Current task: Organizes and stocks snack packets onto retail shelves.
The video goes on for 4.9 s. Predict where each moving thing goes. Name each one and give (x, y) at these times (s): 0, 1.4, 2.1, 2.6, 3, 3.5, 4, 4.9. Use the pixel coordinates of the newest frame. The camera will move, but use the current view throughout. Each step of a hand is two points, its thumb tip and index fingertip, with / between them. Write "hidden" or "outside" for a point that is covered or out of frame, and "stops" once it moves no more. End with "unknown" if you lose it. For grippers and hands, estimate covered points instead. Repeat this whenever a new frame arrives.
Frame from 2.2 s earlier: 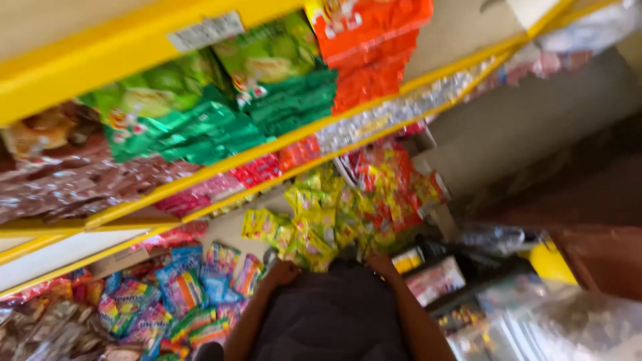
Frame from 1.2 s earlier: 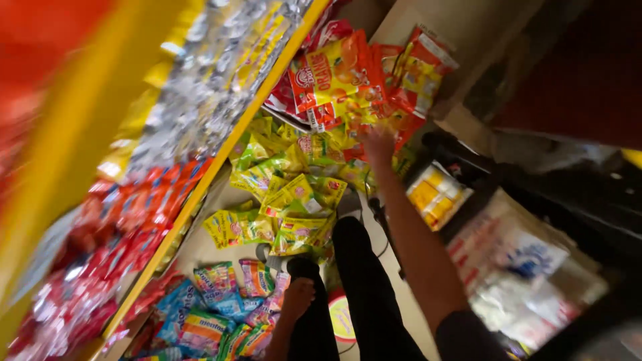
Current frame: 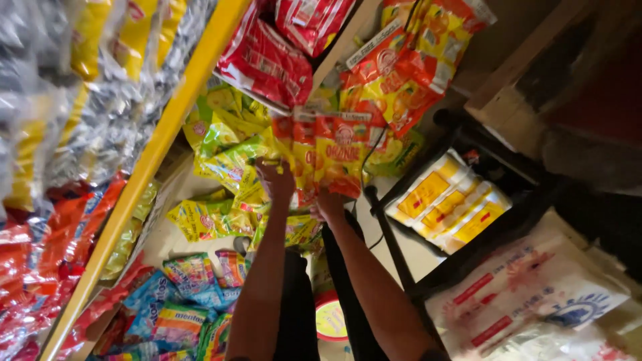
orange Sweet Dart candy packet: (341, 152) (278, 258) (304, 342) outside hidden hidden hidden hidden
orange Sweet Dart candy packet: (305, 155) (265, 198) stops
orange Sweet Dart candy packet: (284, 145) (269, 130) stops
left hand: (283, 155)/(265, 152) (278, 277)/(275, 231) outside/(260, 327) outside unknown
right hand: (318, 180)/(317, 190) (294, 300)/(295, 271) outside outside unknown

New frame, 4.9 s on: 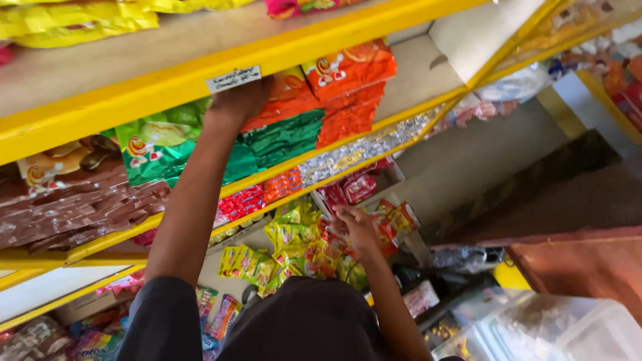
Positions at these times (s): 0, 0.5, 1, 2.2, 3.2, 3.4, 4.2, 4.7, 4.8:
orange Sweet Dart candy packet: (281, 98) (274, 117) stops
orange Sweet Dart candy packet: (359, 250) (359, 250) (359, 250) (332, 277) (315, 305) (311, 307) (323, 298) (333, 302) (337, 304)
left hand: (274, 74)/(265, 57) (333, 218)/(330, 201) (291, 330)/(289, 324) (317, 293)/(313, 287) (301, 308)/(308, 300) (294, 300)/(299, 300) (319, 290)/(323, 279) (329, 292)/(331, 281) (329, 298)/(336, 287)
right hand: (342, 213)/(336, 209) (340, 272)/(333, 270) (338, 330)/(335, 331) (330, 295)/(339, 291) (320, 313)/(318, 306) (323, 307)/(322, 302) (329, 300)/(340, 286) (331, 311)/(341, 296) (336, 311)/(346, 296)

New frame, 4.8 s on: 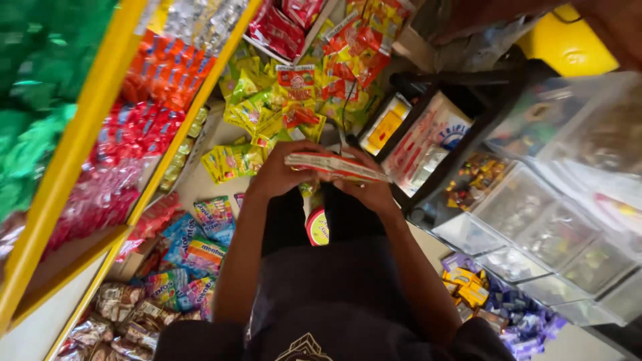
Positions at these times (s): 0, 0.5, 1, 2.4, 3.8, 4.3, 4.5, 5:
orange Sweet Dart candy packet: (336, 168) (332, 177) (224, 206) outside outside outside outside hidden
left hand: (318, 176)/(320, 154) (321, 206)/(310, 156) (154, 351)/(126, 297) unknown
right hand: (337, 185)/(342, 155) (342, 190)/(340, 160) (276, 276)/(251, 213) unknown

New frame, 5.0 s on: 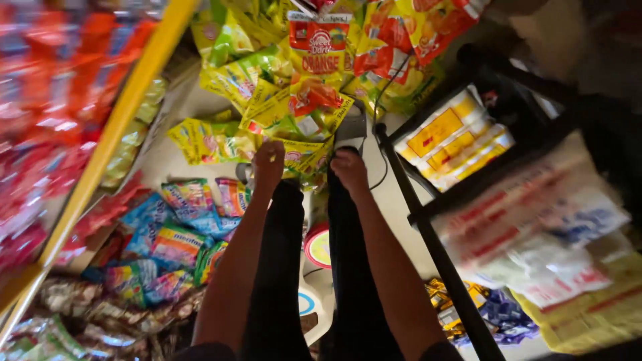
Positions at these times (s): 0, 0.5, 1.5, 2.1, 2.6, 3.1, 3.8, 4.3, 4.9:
orange Sweet Dart candy packet: (319, 60) (313, 85) (316, 199) (316, 242) (319, 239) (243, 261) (223, 270) (107, 331) hidden
left hand: (278, 149)/(278, 146) (306, 100)/(288, 93) (300, 222)/(301, 201) (293, 301)/(288, 262) outside/(249, 354) outside outside unknown
right hand: (330, 165)/(334, 155) (323, 107)/(334, 96) (332, 209)/(332, 189) (336, 305)/(334, 272) outside outside outside unknown

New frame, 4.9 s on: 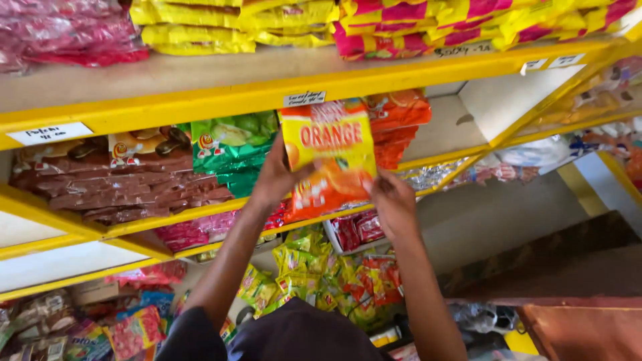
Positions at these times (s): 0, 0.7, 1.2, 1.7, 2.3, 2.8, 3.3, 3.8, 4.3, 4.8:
orange Sweet Dart candy packet: (329, 155) (326, 123) (328, 108) (319, 111) (299, 106) stops
orange Sweet Dart candy packet: (424, 299) (424, 299) (424, 299) (424, 299) (424, 299) (424, 299) (424, 299) (386, 320) (349, 328) (325, 320)
left hand: (319, 164)/(302, 122) (318, 145)/(323, 109) (328, 131)/(322, 90) (316, 132)/(305, 95) (330, 175)/(329, 154) (335, 315)/(334, 312) (309, 344)/(304, 344) (339, 330)/(338, 330) (344, 319)/(344, 317) (317, 320)/(318, 317)
right hand: (368, 184)/(371, 169) (335, 143)/(343, 107) (331, 131)/(338, 85) (335, 121)/(331, 92) (363, 198)/(364, 187) (348, 339)/(351, 339) (360, 349)/(360, 351) (375, 343)/(374, 345) (342, 345)/(342, 344) (340, 335)/(338, 335)

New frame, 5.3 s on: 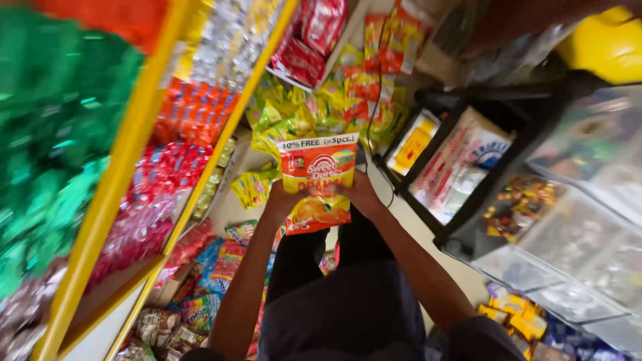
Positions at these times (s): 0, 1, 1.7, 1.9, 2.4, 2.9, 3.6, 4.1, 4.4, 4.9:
orange Sweet Dart candy packet: (318, 183) (107, 296) outside outside hidden hidden hidden hidden hidden hidden
left hand: (311, 189)/(309, 178) (72, 248)/(83, 225) outside unknown
right hand: (332, 187)/(330, 174) (213, 246)/(201, 216) outside outside unknown

